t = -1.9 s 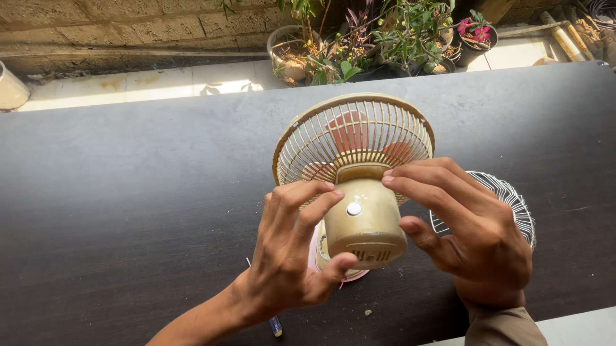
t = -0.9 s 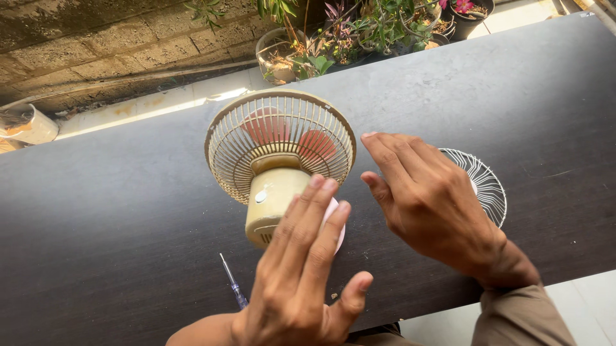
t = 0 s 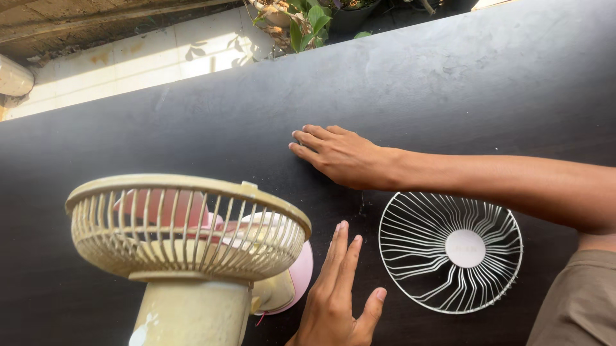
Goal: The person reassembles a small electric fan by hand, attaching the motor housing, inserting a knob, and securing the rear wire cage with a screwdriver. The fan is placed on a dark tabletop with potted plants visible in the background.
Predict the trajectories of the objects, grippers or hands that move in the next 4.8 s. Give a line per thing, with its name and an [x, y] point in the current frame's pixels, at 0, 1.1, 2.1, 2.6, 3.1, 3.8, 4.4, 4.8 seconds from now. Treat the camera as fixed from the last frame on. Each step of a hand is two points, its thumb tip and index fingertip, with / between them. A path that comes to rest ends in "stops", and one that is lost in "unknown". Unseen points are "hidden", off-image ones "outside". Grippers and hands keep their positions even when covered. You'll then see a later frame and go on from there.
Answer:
small beige electric fan: [193, 269] [193, 269] [193, 269] [193, 269] [196, 279] [199, 267] [202, 264] [207, 262]
left hand: [380, 293]/[354, 239] [356, 322]/[331, 274] outside outside outside outside outside outside
right hand: [319, 160]/[294, 140] [365, 278]/[350, 263] outside outside outside outside/[206, 308] outside/[217, 305] outside/[223, 307]

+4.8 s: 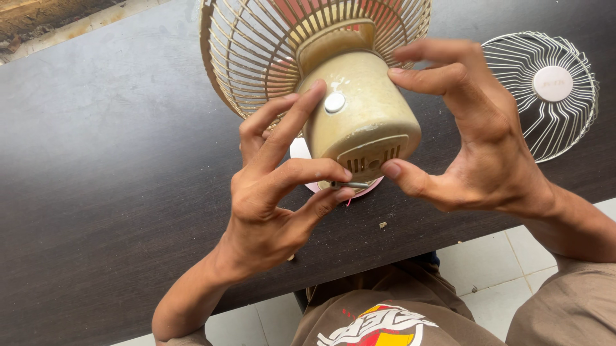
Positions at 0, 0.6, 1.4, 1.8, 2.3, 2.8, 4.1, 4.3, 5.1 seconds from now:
small beige electric fan: [342, 73] [338, 69] [324, 70] [324, 72] [321, 74] [324, 77] [321, 80] [322, 79] [326, 77]
silver metal bolt: [350, 185] [338, 185] [334, 175] [334, 174] [347, 170] [351, 173] [357, 164] [361, 176] [355, 170]
left hand: [349, 199]/[342, 178] [332, 200]/[335, 181] [328, 189]/[326, 174] [326, 189]/[323, 172] [344, 179]/[340, 171] [350, 183]/[344, 182] [368, 181]/[369, 172] [359, 190]/[357, 178] [360, 190]/[369, 191]
right hand: [383, 165]/[395, 77] [395, 149]/[396, 70] [374, 151]/[380, 76] [373, 151]/[378, 76] [369, 155]/[378, 81] [366, 155]/[379, 84] [364, 157]/[378, 88] [370, 161]/[380, 88] [370, 167]/[384, 94]

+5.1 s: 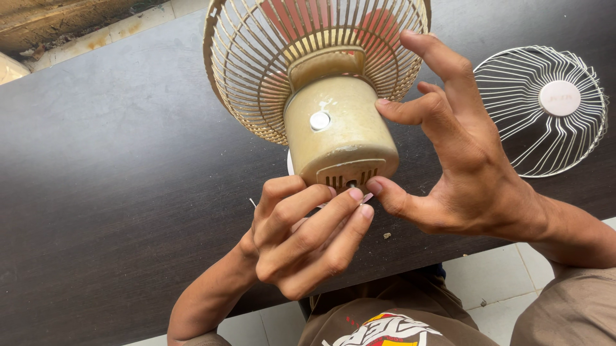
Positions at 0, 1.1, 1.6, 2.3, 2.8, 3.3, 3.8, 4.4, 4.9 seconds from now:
silver metal bolt: [353, 187] [355, 193] [355, 194] [359, 198] [353, 194] [362, 211] [362, 207] [361, 202] [378, 205]
left hand: [358, 206]/[366, 210] [367, 215]/[364, 211] [372, 219]/[369, 209] [375, 213]/[360, 209] [363, 209]/[359, 212] [367, 221]/[354, 215] [364, 222]/[357, 218] [357, 222]/[326, 190] [352, 223]/[348, 194]
right hand: [370, 183]/[383, 112] [370, 180]/[383, 111] [370, 180]/[384, 111] [370, 186]/[385, 112] [359, 208]/[370, 183] [357, 218]/[359, 202] [355, 217]/[349, 203] [364, 231]/[358, 226] [366, 220]/[380, 210]

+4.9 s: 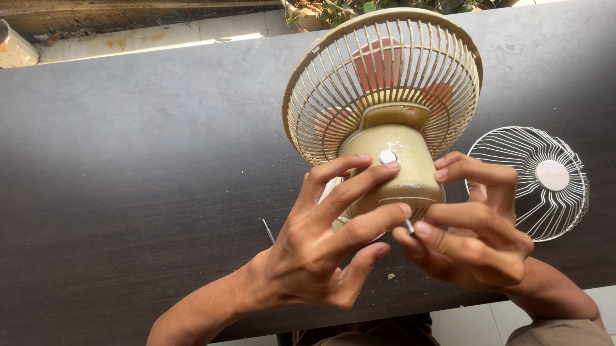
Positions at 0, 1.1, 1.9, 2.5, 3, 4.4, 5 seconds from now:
silver metal bolt: [409, 227] [409, 221] [399, 211] [389, 210] [397, 218] [394, 212] [398, 214]
left hand: [383, 240]/[397, 209] [399, 234]/[388, 153] [386, 232]/[377, 151] [384, 228]/[368, 147] [387, 230]/[374, 154] [390, 229]/[376, 153] [394, 233]/[378, 155]
right hand: [394, 240]/[414, 230] [385, 242]/[415, 226] [374, 231]/[391, 221] [374, 234]/[384, 224] [372, 234]/[403, 219] [373, 237]/[391, 225] [373, 241]/[394, 228]

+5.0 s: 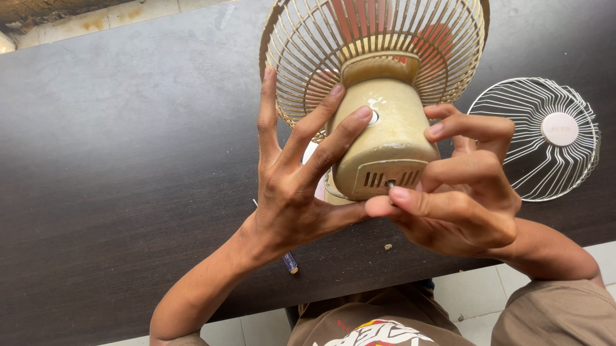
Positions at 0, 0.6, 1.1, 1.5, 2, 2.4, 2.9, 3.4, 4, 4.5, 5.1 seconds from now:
small beige electric fan: [379, 92] [376, 91] [376, 90] [376, 91] [377, 90] [377, 90] [377, 80] [374, 76] [375, 77] [377, 75] [377, 81]
silver metal bolt: [392, 187] [388, 182] [388, 180] [389, 184] [391, 186] [391, 180] [395, 176] [389, 174] [384, 172] hidden hidden
left hand: [389, 207]/[366, 122] [392, 201]/[362, 115] [392, 199]/[361, 114] [392, 205]/[363, 118] [394, 203]/[365, 116] [392, 200]/[364, 117] [393, 202]/[365, 116] [386, 207]/[356, 116] [386, 204]/[354, 117] [384, 207]/[354, 108] [389, 205]/[358, 106]
right hand: [365, 218]/[387, 203] [366, 208]/[386, 196] [372, 206]/[385, 192] [367, 218]/[388, 189] [366, 218]/[397, 189] [365, 208]/[385, 195] [379, 205]/[413, 138] [375, 209]/[384, 116] [371, 200]/[382, 114] [369, 218]/[379, 191] [375, 216]/[391, 192]

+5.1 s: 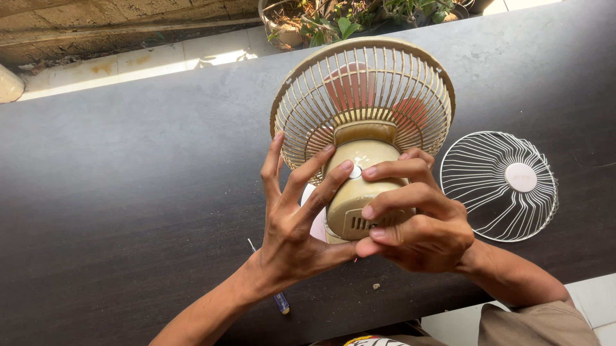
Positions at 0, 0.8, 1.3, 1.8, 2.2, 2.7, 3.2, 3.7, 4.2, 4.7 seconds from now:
small beige electric fan: [365, 146] [364, 152] [366, 155] [371, 166] [371, 161] [368, 153] [370, 146] [368, 147] stops
silver metal bolt: hidden hidden [380, 244] [380, 244] [380, 241] [379, 238] [379, 235] [378, 228] [376, 233] [375, 235]
left hand: [377, 248]/[350, 168] [362, 237]/[356, 226] [351, 244]/[346, 225] [297, 252]/[303, 242] [349, 239]/[326, 209] [368, 238]/[365, 184] [363, 234]/[339, 154] [369, 240]/[338, 157] stops
right hand: [365, 260]/[377, 240] [361, 260]/[370, 245] [397, 293]/[416, 215] [398, 284]/[407, 243] [376, 253]/[380, 249] [362, 243]/[376, 238] [365, 258]/[384, 227] [361, 252]/[368, 239] [360, 270]/[389, 223] [366, 267]/[384, 226]

